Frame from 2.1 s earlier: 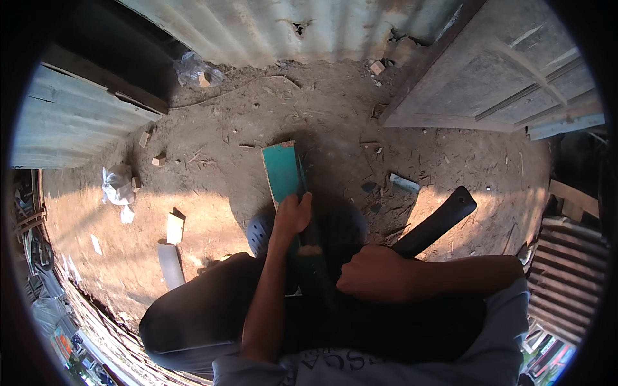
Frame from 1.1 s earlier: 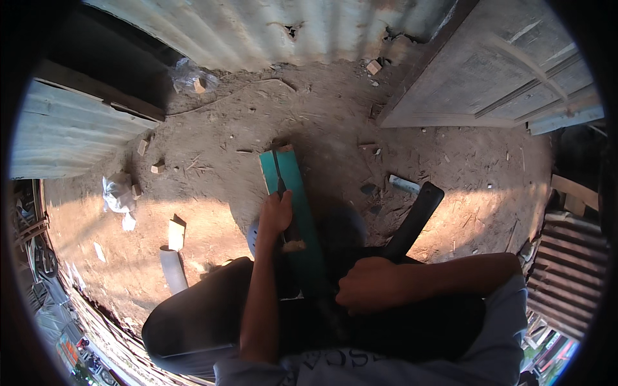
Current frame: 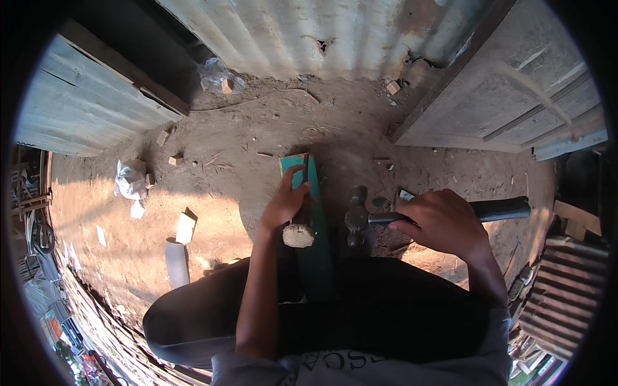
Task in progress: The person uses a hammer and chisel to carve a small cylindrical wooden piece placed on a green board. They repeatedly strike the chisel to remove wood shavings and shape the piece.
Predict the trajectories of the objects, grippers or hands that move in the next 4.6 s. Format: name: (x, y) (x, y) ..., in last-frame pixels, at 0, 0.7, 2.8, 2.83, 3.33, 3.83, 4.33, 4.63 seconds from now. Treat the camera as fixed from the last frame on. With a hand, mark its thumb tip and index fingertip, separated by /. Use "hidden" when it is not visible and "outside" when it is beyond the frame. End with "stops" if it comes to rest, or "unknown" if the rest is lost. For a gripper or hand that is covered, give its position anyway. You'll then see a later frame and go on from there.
hammer with black handle: (425, 216) (426, 187) (364, 248) (365, 255) (361, 249) (358, 253) (374, 271) (376, 269)
chisel with frayed wooden handle end: (302, 196) (279, 165) (290, 196) (290, 196) (288, 197) (286, 208) (288, 216) (289, 218)
left hand: (304, 185)/(311, 188) (270, 147)/(281, 161) (306, 221)/(301, 210) (306, 221)/(301, 210) (301, 222)/(299, 210) (293, 232)/(293, 223) (292, 241)/(295, 235) (301, 246)/(299, 237)
right hand: (394, 228)/(411, 221) (417, 194)/(430, 197) (344, 274)/(359, 250) (345, 280)/(357, 253) (339, 281)/(356, 259) (333, 287)/(353, 267) (337, 321)/(345, 302) (338, 318)/(348, 301)

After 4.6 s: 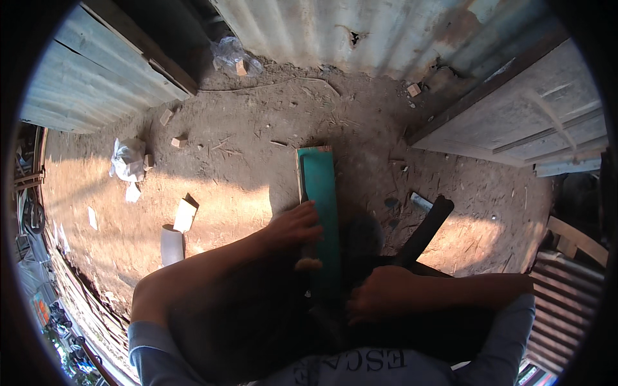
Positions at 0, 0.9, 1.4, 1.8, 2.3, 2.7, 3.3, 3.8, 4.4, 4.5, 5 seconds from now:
hammer with black handle: (394, 270) (405, 250) (437, 217) (442, 218) (449, 219) (450, 220) (473, 204) (459, 204) (449, 204) (444, 206) (451, 205)
chisel with frayed wooden handle end: (306, 212) (302, 212) (329, 194) (351, 194) (372, 173) (372, 157) (374, 147) (374, 148) (372, 149) (372, 150) (369, 154)
left hand: (317, 242)/(315, 233) (308, 236)/(314, 230) (341, 221)/(345, 213) (369, 220)/(377, 208) (393, 193)/(399, 174) (403, 171)/(400, 153) (403, 155)/(399, 144) (403, 156)/(400, 146) (400, 157)/(398, 150) (400, 157)/(398, 149) (397, 164)/(396, 153)
right hand: (354, 318)/(363, 301) (368, 293)/(373, 277) (420, 219)/(425, 216) (429, 216)/(427, 207) (448, 202)/(444, 214) (450, 202)/(443, 212) (487, 174)/(475, 178) (477, 175)/(464, 184) (468, 174)/(456, 185) (455, 175)/(446, 187) (454, 175)/(446, 188)

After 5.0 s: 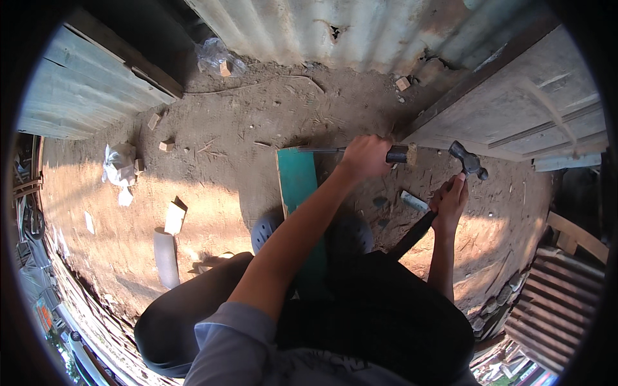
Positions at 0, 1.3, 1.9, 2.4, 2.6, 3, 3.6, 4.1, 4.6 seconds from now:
hammer with black handle: (442, 205) (439, 212) (427, 216) (422, 214) (421, 213) (415, 217) (417, 217) (410, 212) (429, 211)
chisel with frayed wooden handle end: (355, 152) (350, 153) (351, 154) (345, 155) (342, 155) (344, 156) (342, 156) stops
left hand: (385, 161)/(384, 150) (381, 167)/(378, 154) (375, 169)/(374, 156) (374, 170)/(372, 158) (372, 167)/(369, 156) (371, 170)/(369, 159) (369, 167)/(368, 157) stops
right hand: (445, 173)/(437, 186) (451, 183)/(442, 195) (427, 192)/(422, 201) (429, 187)/(422, 199) (435, 186)/(426, 197) (428, 186)/(425, 197) (424, 191)/(422, 202) (421, 181)/(416, 193) (442, 182)/(432, 194)

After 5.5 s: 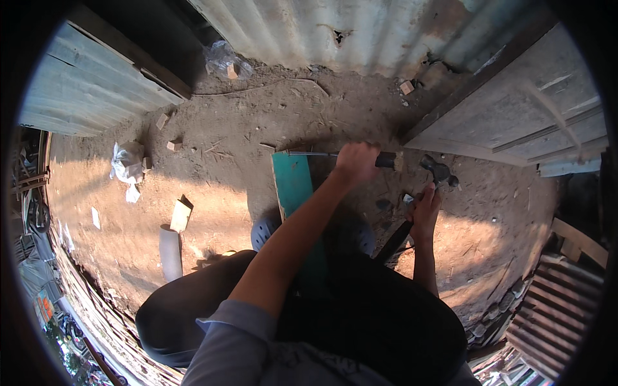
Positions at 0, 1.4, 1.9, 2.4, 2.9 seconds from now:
hammer with black handle: (418, 210) (409, 212) (410, 212) (408, 212) (412, 221)
chisel with frayed wooden handle end: (346, 156) (342, 155) (344, 155) (339, 155) (323, 180)
left hand: (371, 168)/(369, 158) (370, 167)/(367, 157) (370, 168)/(369, 157) (366, 168)/(364, 159) (353, 192)/(347, 182)

